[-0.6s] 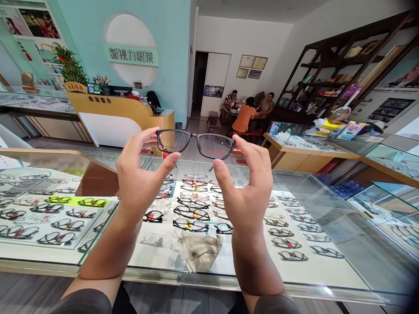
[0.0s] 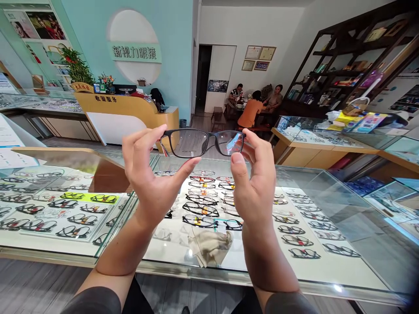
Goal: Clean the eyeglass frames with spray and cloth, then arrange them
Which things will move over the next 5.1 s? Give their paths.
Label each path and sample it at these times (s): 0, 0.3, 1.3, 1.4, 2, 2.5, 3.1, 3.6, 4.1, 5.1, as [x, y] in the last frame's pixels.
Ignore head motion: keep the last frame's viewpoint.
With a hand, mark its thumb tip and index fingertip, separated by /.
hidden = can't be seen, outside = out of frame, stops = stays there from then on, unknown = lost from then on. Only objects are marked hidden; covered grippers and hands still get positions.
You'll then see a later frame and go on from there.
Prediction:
black rectangular eyeglasses with red tag: [204, 142] [207, 141] [206, 137] [208, 138] [205, 141] [205, 142] [208, 142] [211, 146] [211, 146] [213, 165]
left hand: [203, 164]/[165, 127] [202, 162]/[165, 124] [201, 147]/[171, 114] [204, 148]/[172, 114] [203, 153]/[165, 123] [203, 160]/[164, 128] [203, 159]/[167, 125] [209, 170]/[175, 132] [207, 162]/[174, 132] [206, 178]/[194, 139]
right hand: [231, 157]/[240, 129] [230, 158]/[246, 126] [229, 159]/[250, 120] [231, 158]/[252, 119] [241, 155]/[245, 122] [238, 154]/[243, 126] [250, 144]/[245, 134] [253, 141]/[247, 137] [249, 141]/[241, 138] [215, 158]/[214, 168]

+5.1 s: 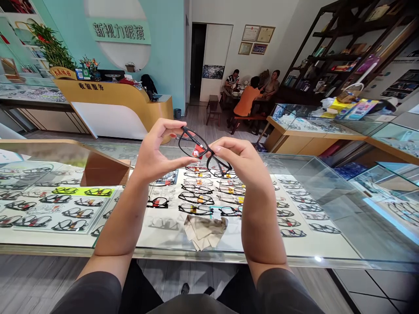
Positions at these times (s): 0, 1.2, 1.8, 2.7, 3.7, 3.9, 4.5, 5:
black rectangular eyeglasses with red tag: [205, 152] [186, 134] [155, 191] [166, 193] stops
dark thin-rimmed eyeglasses with tag: [162, 181] [162, 181] [162, 181] [160, 183] [198, 139] [209, 136] [207, 136] [203, 134]
left hand: [199, 167]/[186, 127] [190, 139]/[179, 145] [154, 191]/[152, 192] [157, 184]/[157, 184] [196, 143]/[187, 144] [206, 143]/[199, 143] [209, 146]/[201, 143] [204, 141]/[198, 143]
right hand: [208, 146]/[208, 156] [193, 159]/[187, 151] [232, 154]/[224, 145] [229, 157]/[217, 152] [213, 154]/[210, 154] [214, 147]/[213, 146] [211, 149]/[215, 156] [223, 138]/[246, 115]

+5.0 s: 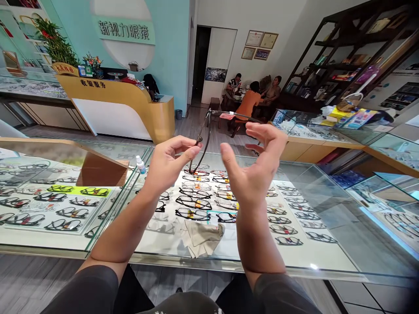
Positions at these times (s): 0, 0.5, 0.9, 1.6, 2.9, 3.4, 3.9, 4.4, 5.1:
dark thin-rimmed eyeglasses with tag: [204, 141] [208, 144] [193, 136] [201, 142] [211, 146] [221, 141] [215, 145] [183, 159] [206, 143]
small white spray bottle: [141, 166] [141, 166] [141, 166] [141, 166] [139, 160] [156, 125] [165, 149] [170, 151] [158, 138]
left hand: [204, 149]/[198, 149] [211, 154]/[204, 153] [201, 147]/[194, 144] [204, 152]/[198, 151] [142, 161]/[138, 157] [146, 112]/[150, 115] [143, 109]/[177, 146] [170, 129]/[173, 136] [161, 125]/[161, 131]
right hand: [223, 146]/[247, 124] [212, 150]/[234, 115] [228, 161]/[222, 122] [192, 165]/[189, 148] [204, 164]/[199, 153] [213, 157]/[205, 145] [207, 159]/[199, 149] [182, 169]/[172, 165] [203, 145]/[193, 140]

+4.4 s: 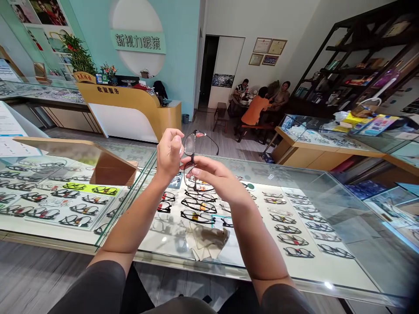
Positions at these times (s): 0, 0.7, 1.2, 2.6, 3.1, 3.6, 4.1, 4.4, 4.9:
dark thin-rimmed eyeglasses with tag: [192, 160] [212, 145] [215, 145] [231, 142] [234, 142] [243, 140] [232, 143] [226, 145] [219, 144]
small white spray bottle: [178, 153] [168, 141] [155, 144] [157, 160] stops
beige cleaning cloth: [209, 242] [209, 242] [209, 242] [209, 242] [211, 247] [230, 223] [203, 164] [207, 164] [214, 165]
left hand: [179, 132]/[181, 139] [170, 128]/[170, 134] [157, 144]/[157, 144] [215, 217]/[210, 215] [214, 232]/[215, 236] [219, 206]/[218, 203] [200, 143]/[208, 148] [204, 144]/[217, 144] [210, 149]/[217, 151]
right hand: [189, 170]/[180, 166] [210, 148]/[201, 143] [213, 148]/[203, 142] [232, 146]/[217, 138] [233, 150]/[218, 140] [244, 149]/[228, 138] [230, 147]/[220, 140] [221, 152]/[212, 144] [213, 153]/[204, 148]

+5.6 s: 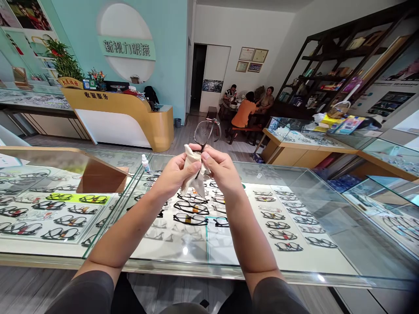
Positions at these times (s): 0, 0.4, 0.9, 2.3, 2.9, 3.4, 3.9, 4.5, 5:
dark thin-rimmed eyeglasses with tag: [203, 147] [199, 149] [204, 147] [204, 148] [201, 149] [208, 147] [196, 162] [198, 160] [195, 162]
beige cleaning cloth: [193, 169] [191, 171] [199, 171] [198, 170] [192, 172] [191, 165] [183, 158] [185, 166] [182, 166]
left hand: [202, 162]/[202, 150] [196, 152]/[196, 155] [207, 168]/[207, 150] [202, 160]/[205, 150] [201, 158]/[199, 155] [190, 147]/[196, 157] [184, 141]/[187, 156] [195, 154]/[189, 156] [199, 159]/[188, 155]
right hand: [200, 152]/[188, 151] [196, 156]/[191, 171] [204, 147]/[193, 151] [203, 148]/[190, 149] [198, 152]/[184, 154] [209, 148]/[194, 147] [195, 162]/[187, 171] [198, 159]/[194, 175] [195, 163]/[191, 179]

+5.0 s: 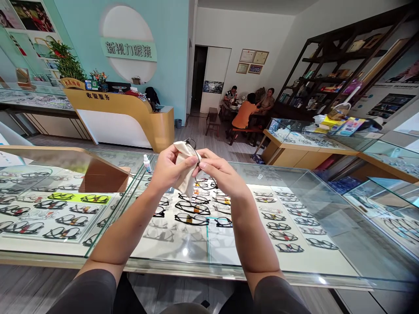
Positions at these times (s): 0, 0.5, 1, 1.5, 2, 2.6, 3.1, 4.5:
dark thin-rimmed eyeglasses with tag: [198, 162] [198, 163] [202, 163] [200, 162] [197, 163] [216, 153] [219, 152] [214, 158]
beige cleaning cloth: [185, 166] [183, 166] [193, 170] [188, 166] [182, 164] [186, 166] [211, 240] [212, 238]
left hand: [202, 160]/[190, 155] [189, 145]/[185, 161] [198, 161]/[192, 155] [205, 165]/[190, 158] [184, 145]/[180, 160] [188, 149]/[183, 155] [214, 243]/[212, 238] [190, 178]/[191, 181]
right hand: [198, 163]/[194, 179] [196, 165]/[193, 184] [203, 159]/[200, 179] [201, 161]/[197, 180] [195, 164]/[191, 182] [221, 145]/[209, 158] [224, 145]/[211, 158] [217, 152]/[208, 170]

